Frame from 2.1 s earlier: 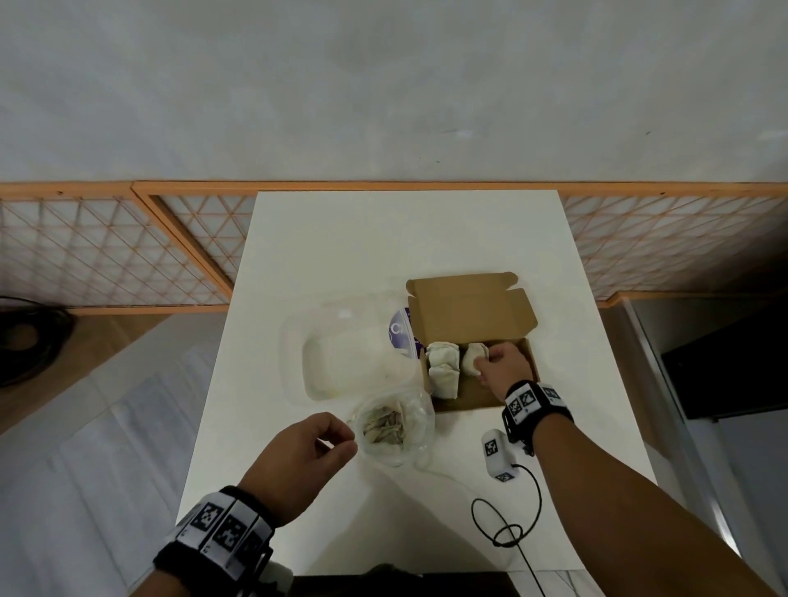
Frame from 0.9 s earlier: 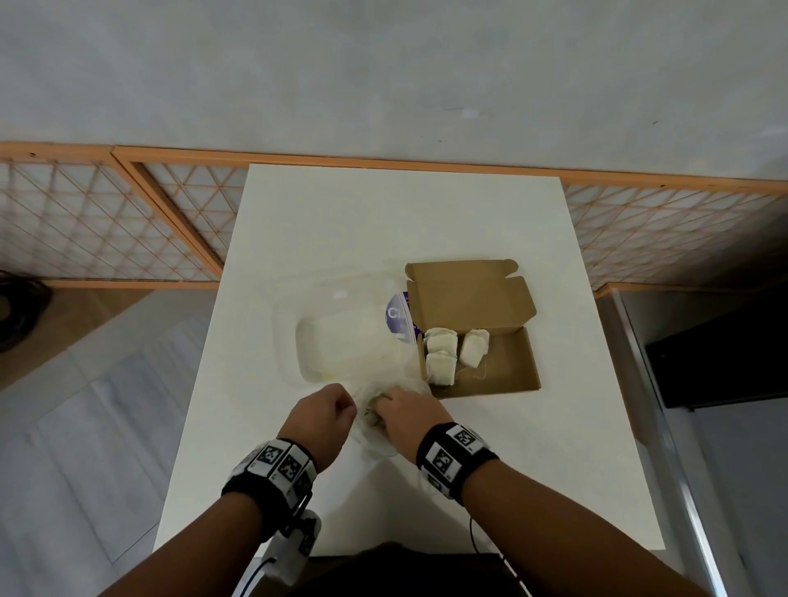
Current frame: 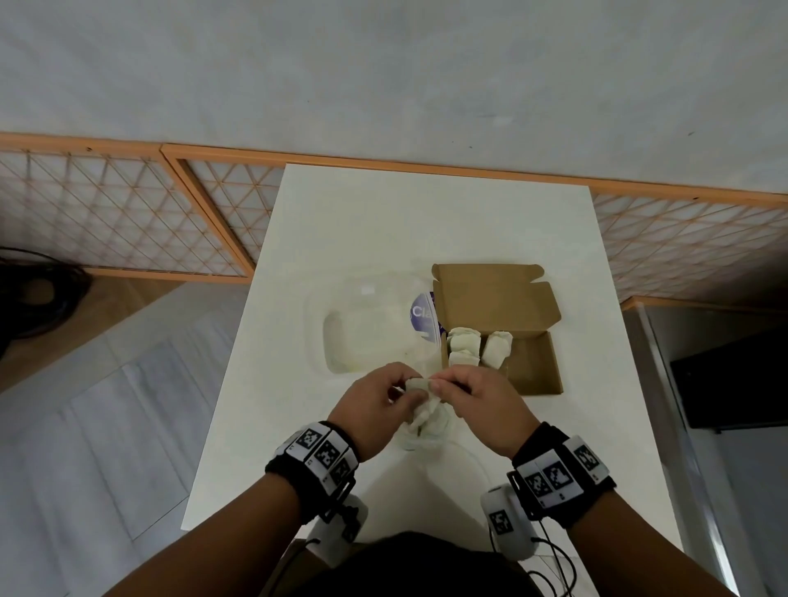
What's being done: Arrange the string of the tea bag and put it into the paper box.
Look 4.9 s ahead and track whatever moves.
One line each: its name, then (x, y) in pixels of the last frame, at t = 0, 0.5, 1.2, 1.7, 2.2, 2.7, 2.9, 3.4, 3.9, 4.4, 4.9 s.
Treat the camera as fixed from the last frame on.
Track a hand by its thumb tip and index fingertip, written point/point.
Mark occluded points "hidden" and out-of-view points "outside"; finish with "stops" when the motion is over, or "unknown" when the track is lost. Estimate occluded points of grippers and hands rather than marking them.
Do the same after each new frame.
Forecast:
bunch of white tea bags: (421, 396) (427, 363) (408, 363) (378, 384) (364, 361) (439, 352) (447, 339) (440, 339) (527, 350) (495, 360) (493, 353)
left hand: (423, 391)/(423, 390) (416, 354)/(409, 379) (421, 375)/(427, 326) (382, 384)/(375, 384) (371, 355)/(359, 364) (429, 332)/(430, 343) (432, 310)/(425, 353) (438, 329)/(436, 344) (399, 391)/(396, 390) (392, 408)/(388, 404) (387, 409)/(384, 405)
right hand: (433, 381)/(425, 387) (428, 375)/(427, 375) (431, 367)/(444, 384) (426, 415)/(416, 392) (433, 392)/(437, 397) (465, 345)/(458, 315) (472, 325)/(470, 300) (456, 333)/(451, 321) (544, 352)/(539, 351) (501, 354)/(504, 358) (498, 358)/(499, 353)

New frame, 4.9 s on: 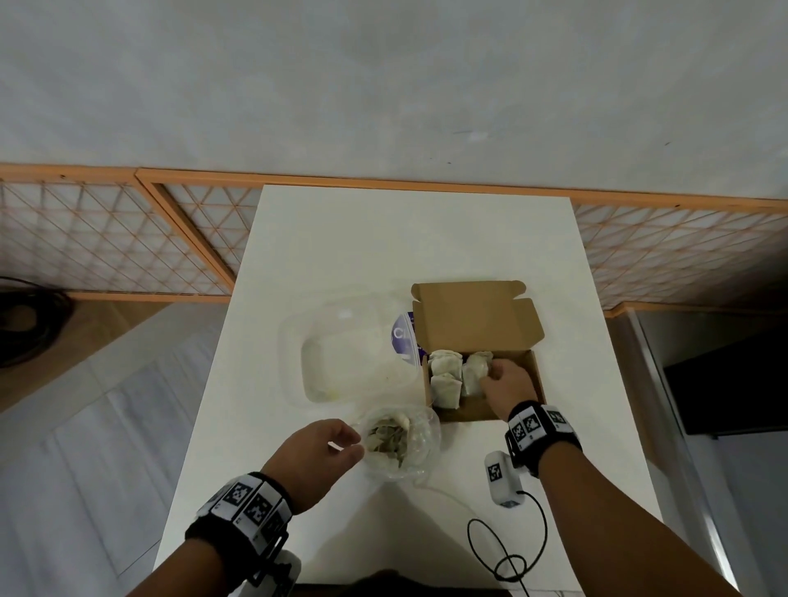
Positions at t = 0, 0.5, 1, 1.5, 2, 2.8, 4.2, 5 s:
bunch of white tea bags: hidden hidden hidden (388, 448) (418, 444) (413, 421) (385, 403) (328, 443)
left hand: (363, 444)/(360, 439) (366, 441)/(366, 437) (369, 439)/(364, 427) (375, 453)/(365, 424) (417, 431)/(423, 433) (408, 402)/(416, 414) (391, 407)/(389, 396) (333, 425)/(329, 436)
right hand: (481, 380)/(482, 375) (420, 409)/(411, 404) (398, 431)/(398, 428) (416, 420)/(409, 420) (455, 392)/(447, 385) (498, 342)/(492, 338) (406, 397)/(397, 406) (386, 438)/(395, 437)

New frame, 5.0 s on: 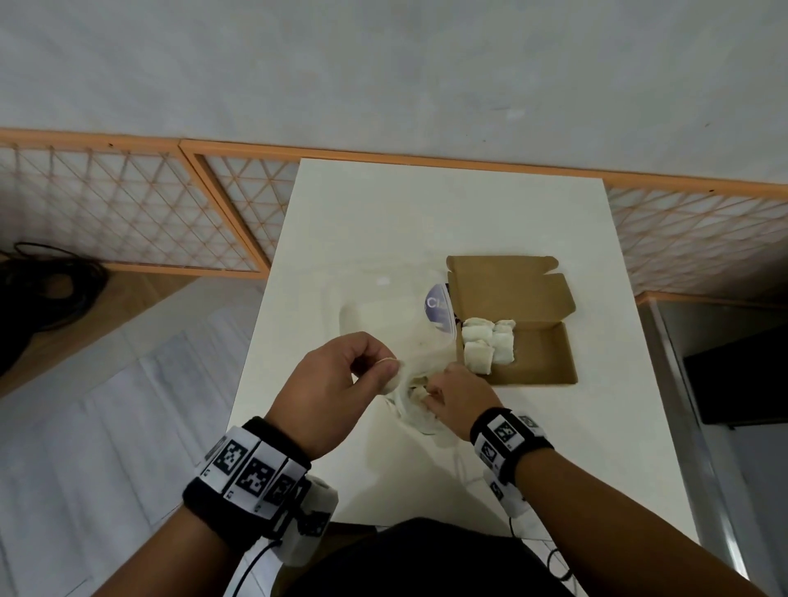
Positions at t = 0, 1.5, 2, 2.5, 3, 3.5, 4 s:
bunch of white tea bags: (390, 378) (472, 324) (437, 325) (419, 332) (441, 380) (456, 359) (442, 362)
left hand: (394, 362)/(391, 372) (476, 306)/(479, 296) (434, 310)/(437, 293) (417, 317)/(420, 319) (449, 360)/(449, 361) (454, 350)/(457, 352) (455, 365)/(460, 362)
right hand: (424, 395)/(431, 396) (488, 333)/(494, 278) (451, 383)/(445, 370) (448, 382)/(451, 391) (482, 332)/(493, 346) (490, 324)/(480, 327) (473, 337)/(469, 348)

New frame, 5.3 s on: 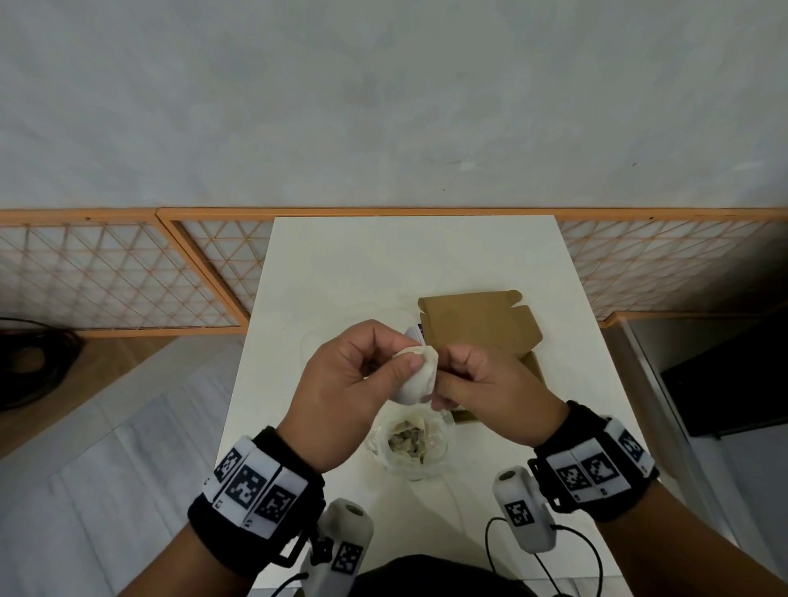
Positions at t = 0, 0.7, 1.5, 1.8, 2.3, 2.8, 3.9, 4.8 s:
bunch of white tea bags: (416, 374) (454, 349) (459, 400) stops
bunch of white tea bags: hidden hidden hidden hidden hidden (409, 422) (417, 397) (395, 405)
left hand: (415, 358)/(413, 360) (449, 345)/(446, 335) (379, 431)/(380, 429) (381, 436)/(380, 435) (394, 446)/(394, 435) (393, 439)/(382, 421) (431, 391)/(421, 382) (404, 400)/(403, 391)
right hand: (429, 374)/(422, 375) (460, 348)/(454, 360) (466, 401)/(481, 406) (455, 397)/(462, 393) (409, 447)/(393, 438) (411, 425)/(418, 427) (425, 381)/(431, 391) (422, 342)/(420, 320)

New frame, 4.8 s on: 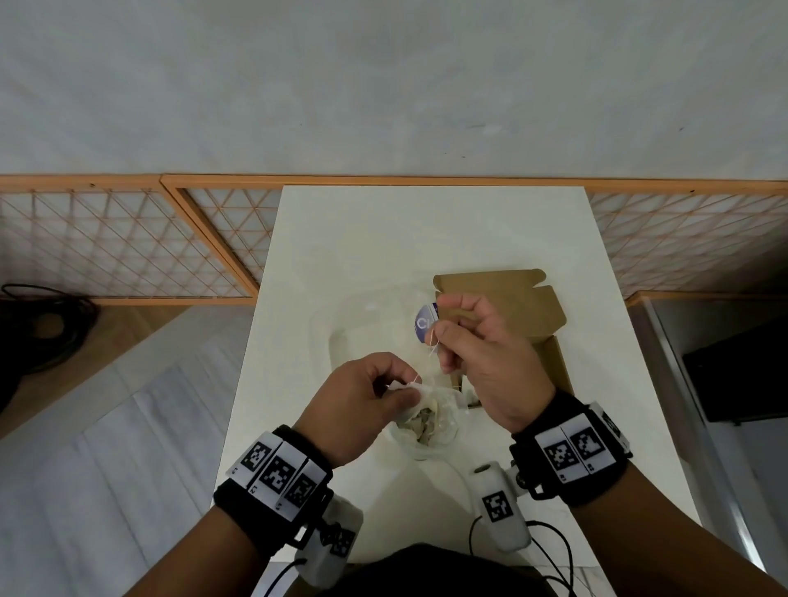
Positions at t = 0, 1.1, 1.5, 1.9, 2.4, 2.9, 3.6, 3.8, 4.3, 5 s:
bunch of white tea bags: (409, 396) (361, 405) (359, 412) (365, 416) (413, 400) (483, 378) (472, 375) (437, 370) (427, 370) (360, 390)
left hand: (418, 390)/(417, 382) (373, 396)/(364, 389) (367, 404)/(363, 391) (375, 412)/(380, 411) (433, 405)/(434, 404) (490, 381)/(492, 387) (480, 378)/(481, 379) (472, 374)/(469, 372) (440, 361)/(430, 359) (370, 377)/(369, 378)
right hand: (440, 329)/(438, 304) (411, 405)/(418, 408) (427, 401)/(429, 408) (452, 388)/(449, 399) (501, 320)/(493, 335) (604, 203)/(586, 223) (495, 335)/(484, 336) (491, 334)/(484, 341) (456, 346)/(437, 354) (414, 420)/(407, 415)

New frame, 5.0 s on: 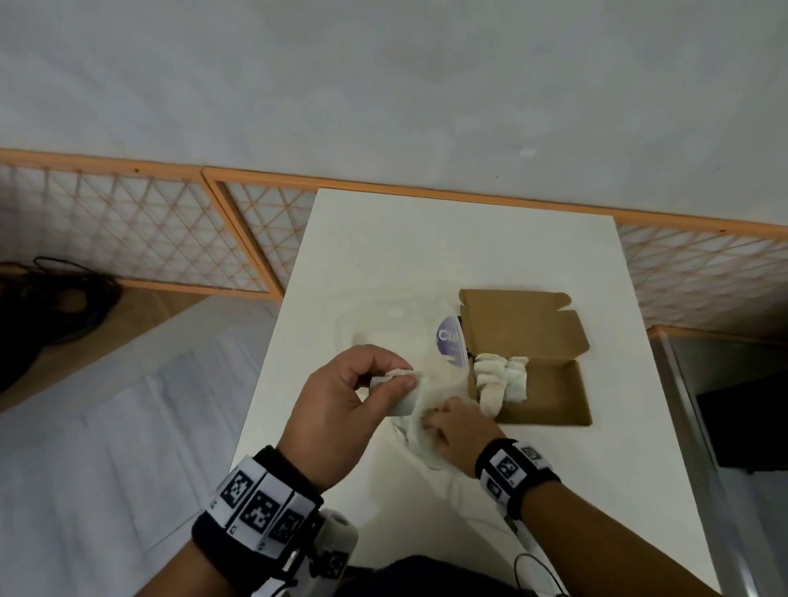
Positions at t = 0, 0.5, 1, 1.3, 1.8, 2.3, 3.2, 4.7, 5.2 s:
bunch of white tea bags: (398, 391) (407, 387) (414, 393) (437, 402) (481, 381) (493, 403) (497, 410) (399, 398) (403, 392)
left hand: (407, 380)/(408, 381) (411, 372)/(414, 375) (419, 379)/(422, 384) (440, 386)/(443, 392) (492, 371)/(500, 365) (508, 400)/(514, 390) (508, 408)/(512, 407) (402, 380)/(411, 379) (407, 373)/(417, 373)
right hand: (430, 429)/(423, 424) (441, 419)/(446, 424) (484, 399)/(487, 406) (496, 365)/(493, 371) (507, 340)/(500, 339) (552, 316)/(544, 319) (531, 356)/(514, 343) (427, 444)/(418, 434) (422, 436)/(425, 440)

